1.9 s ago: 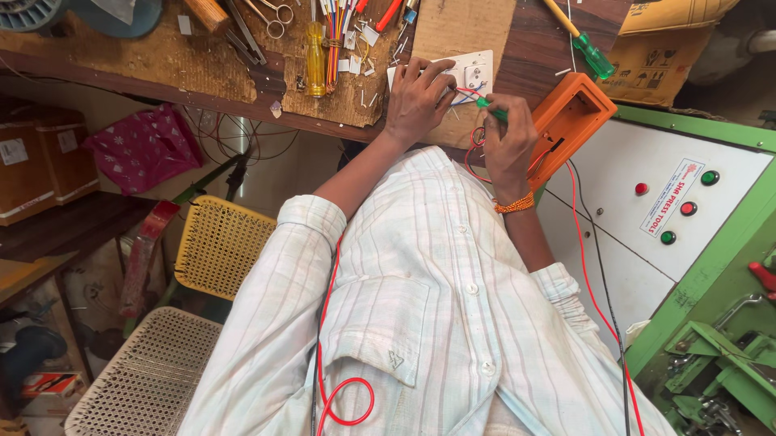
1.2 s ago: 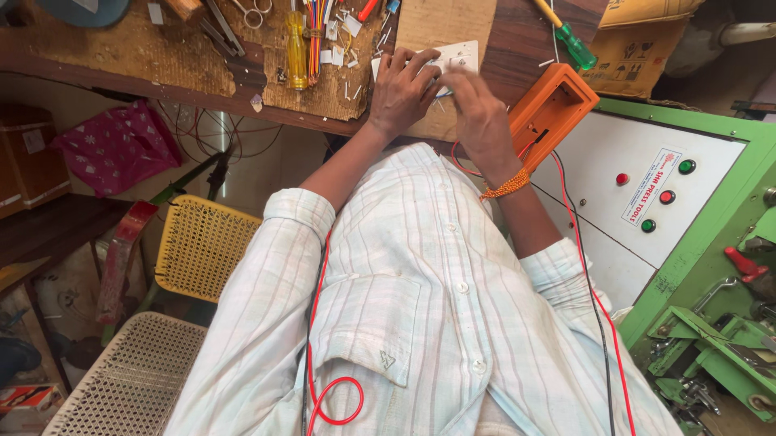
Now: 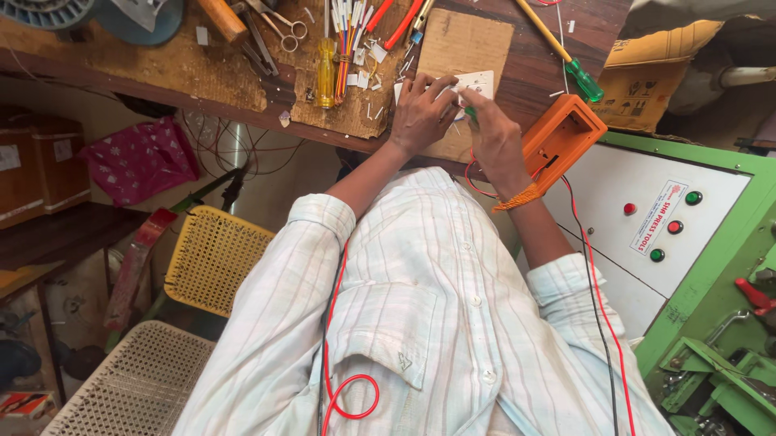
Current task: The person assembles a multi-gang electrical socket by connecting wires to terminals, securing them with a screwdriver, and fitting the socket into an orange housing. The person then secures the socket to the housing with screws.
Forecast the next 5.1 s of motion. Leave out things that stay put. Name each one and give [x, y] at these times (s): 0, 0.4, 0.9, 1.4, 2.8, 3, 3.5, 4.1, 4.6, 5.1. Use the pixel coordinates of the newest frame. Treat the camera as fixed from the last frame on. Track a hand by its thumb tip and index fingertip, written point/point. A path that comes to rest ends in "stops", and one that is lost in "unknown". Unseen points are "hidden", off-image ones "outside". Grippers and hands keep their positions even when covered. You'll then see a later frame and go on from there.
white multi-gang socket plate: [456, 91] [456, 94] [455, 94] [457, 93] [456, 101] [457, 100] [458, 100] [458, 100] [454, 97] [437, 103]
small green screwdriver: [468, 110] [478, 110] [484, 109] [478, 115] [479, 127] [476, 128] [480, 128] [474, 125] [468, 117] [524, 165]
left hand: [457, 108]/[452, 99] [455, 110]/[450, 102] [456, 111]/[450, 102] [457, 112]/[451, 102] [454, 119]/[451, 109] [454, 117]/[450, 109] [453, 119]/[451, 111] [455, 116]/[450, 110] [448, 117]/[448, 109] [419, 129]/[418, 123]
right hand: [466, 112]/[475, 92] [465, 114]/[479, 94] [468, 114]/[485, 96] [468, 113]/[481, 88] [474, 129]/[477, 115] [471, 130]/[470, 115] [475, 131]/[479, 117] [469, 128]/[465, 112] [462, 118]/[468, 104] [512, 147]/[504, 151]

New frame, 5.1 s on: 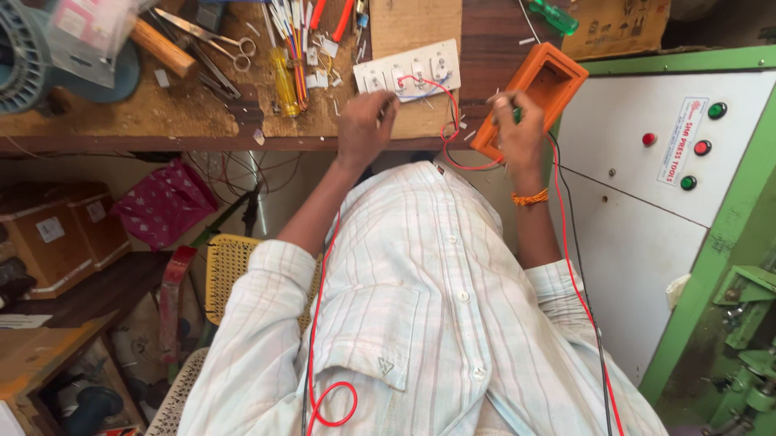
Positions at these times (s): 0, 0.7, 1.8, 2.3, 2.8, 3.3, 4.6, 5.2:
white multi-gang socket plate: [407, 73] [401, 77] [390, 76] [391, 75] [394, 70] [391, 71] [388, 75] [385, 78]
small green screwdriver: [515, 114] [523, 114] [448, 95] [469, 74] [448, 86] [448, 83] [462, 82] [464, 77]
orange socket housing: [533, 102] [538, 105] [549, 106] stops
left hand: [396, 104]/[393, 98] [439, 78]/[442, 69] [430, 78]/[433, 65] [437, 65]/[435, 30] [434, 58]/[434, 53] [403, 40]/[416, 45] [433, 77]/[437, 66] [430, 85]/[418, 33]
right hand: [498, 98]/[492, 105] [509, 111]/[519, 84] [439, 99]/[455, 98] [454, 75]/[461, 75] [445, 87]/[453, 87] [442, 87]/[455, 90] [439, 89]/[444, 83] [442, 71]/[442, 67]

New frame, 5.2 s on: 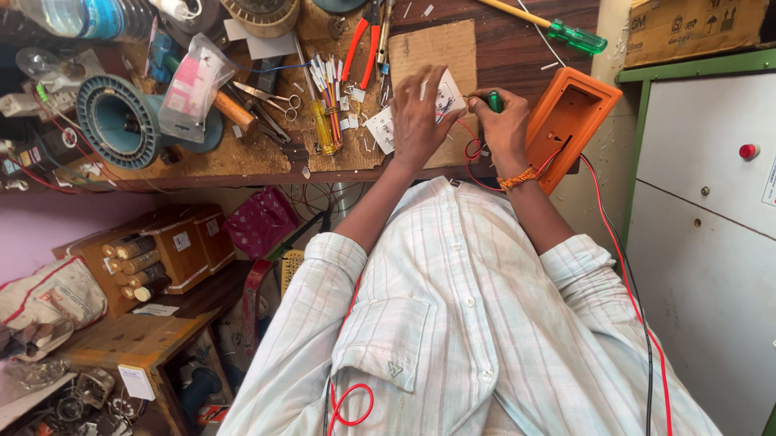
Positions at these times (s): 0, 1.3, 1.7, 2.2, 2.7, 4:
small green screwdriver: [493, 102] [466, 116] [464, 123] [465, 127] [467, 123] [470, 116]
left hand: [459, 113]/[440, 69] [438, 125]/[435, 112] [436, 129]/[436, 115] [436, 131]/[432, 122] [438, 128]/[436, 121] [435, 127]/[437, 110]
right hand: [470, 99]/[471, 95] [451, 120]/[458, 119] [451, 123]/[464, 126] [452, 127]/[465, 129] [454, 122]/[466, 125] [456, 116]/[469, 116]

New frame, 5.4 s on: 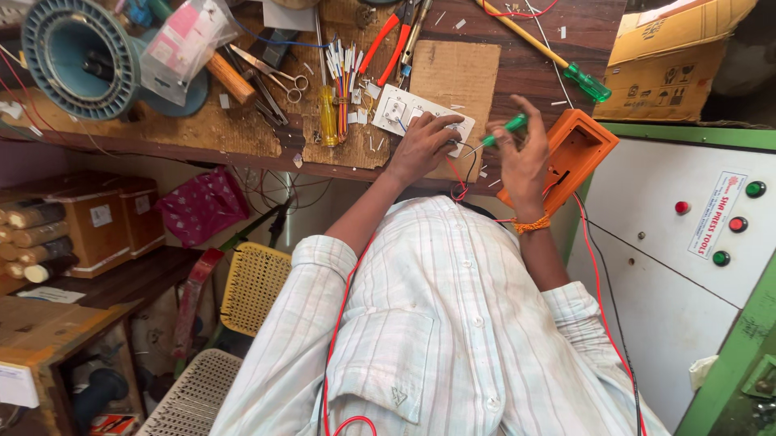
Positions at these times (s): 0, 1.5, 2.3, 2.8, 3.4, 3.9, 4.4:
white multi-gang socket plate: [420, 120] [425, 117] [422, 104] [424, 104] [423, 102] [422, 104] [422, 109]
small green screwdriver: [502, 131] [470, 141] [478, 117] [481, 118] [473, 120] [473, 120] [524, 90]
left hand: [454, 150]/[456, 140] [466, 144]/[461, 140] [466, 125]/[463, 119] [465, 125]/[463, 116] [464, 124]/[460, 116] [465, 123]/[472, 105] [436, 140]/[440, 121]
right hand: [493, 125]/[513, 97] [471, 146]/[475, 130] [467, 120]/[476, 98] [468, 117]/[482, 104] [463, 118]/[472, 108] [468, 117]/[467, 92] [517, 63]/[539, 42]

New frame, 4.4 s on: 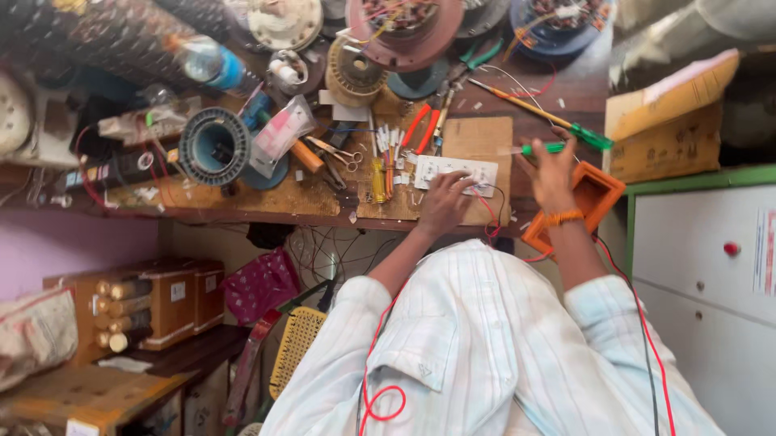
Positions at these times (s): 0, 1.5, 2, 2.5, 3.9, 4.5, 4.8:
white multi-gang socket plate: [456, 174] [436, 177] [447, 195] [506, 198] [494, 252] [494, 252] [434, 241]
small green screwdriver: [538, 149] [442, 114] stops
orange socket housing: [577, 206] [577, 206] [463, 178] [548, 207] [512, 199] [489, 215] [503, 208]
red and black wire pair: [616, 269] [584, 291] [615, 246] hidden [618, 241] [542, 243] [548, 257]
left hand: [470, 199]/[472, 183] [440, 200]/[432, 161] [437, 201]/[463, 188] [477, 178]/[518, 182] [505, 212]/[515, 199] [431, 211]/[440, 212] [406, 239]/[415, 230]
right hand: [531, 132]/[548, 116] [575, 271]/[581, 264] [656, 307]/[647, 277] unknown

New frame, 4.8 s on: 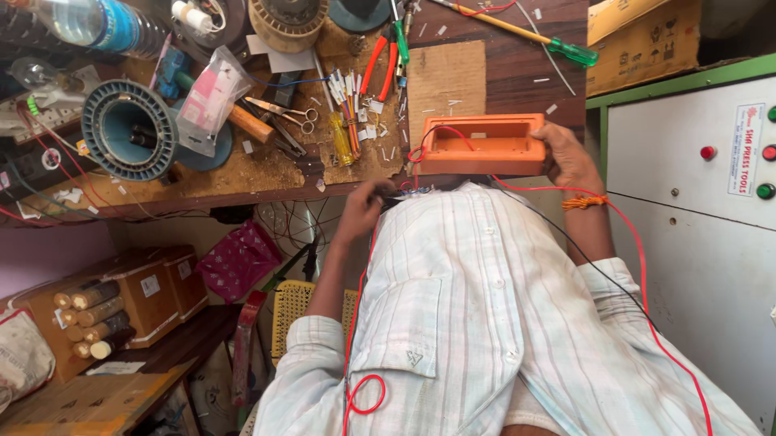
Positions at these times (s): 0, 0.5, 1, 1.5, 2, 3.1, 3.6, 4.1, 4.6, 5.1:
white multi-gang socket plate: [412, 193] [441, 201] [380, 204] [400, 188] [422, 169] [437, 144] [423, 144] [379, 136] [419, 111] [371, 144]
orange socket housing: [483, 144] [495, 122] [483, 147] [443, 175] [466, 180] [466, 180] [466, 180] [499, 146] [497, 115] [446, 181]
red and black wire pair: [533, 189] [580, 181] [532, 220] [557, 217] [463, 121] [441, 55] [490, 14] [559, 186] [545, 192] [495, 227]
left hand: [381, 192]/[389, 181] [427, 195]/[429, 191] [430, 204]/[427, 207] [428, 179]/[434, 183] [378, 189]/[362, 146] [465, 172]/[411, 97] [388, 119]/[427, 95] [341, 116]/[376, 92] [424, 117]/[440, 81] [395, 177]/[405, 96]
right hand: [535, 131]/[528, 127] [597, 96]/[563, 61] [544, 126]/[525, 104] [505, 119]/[497, 88] [471, 108]/[453, 126] [465, 34]/[453, 58] [533, 19]/[513, 15] [517, 138]/[509, 121] [540, 146]/[511, 118] [505, 188]/[476, 185]

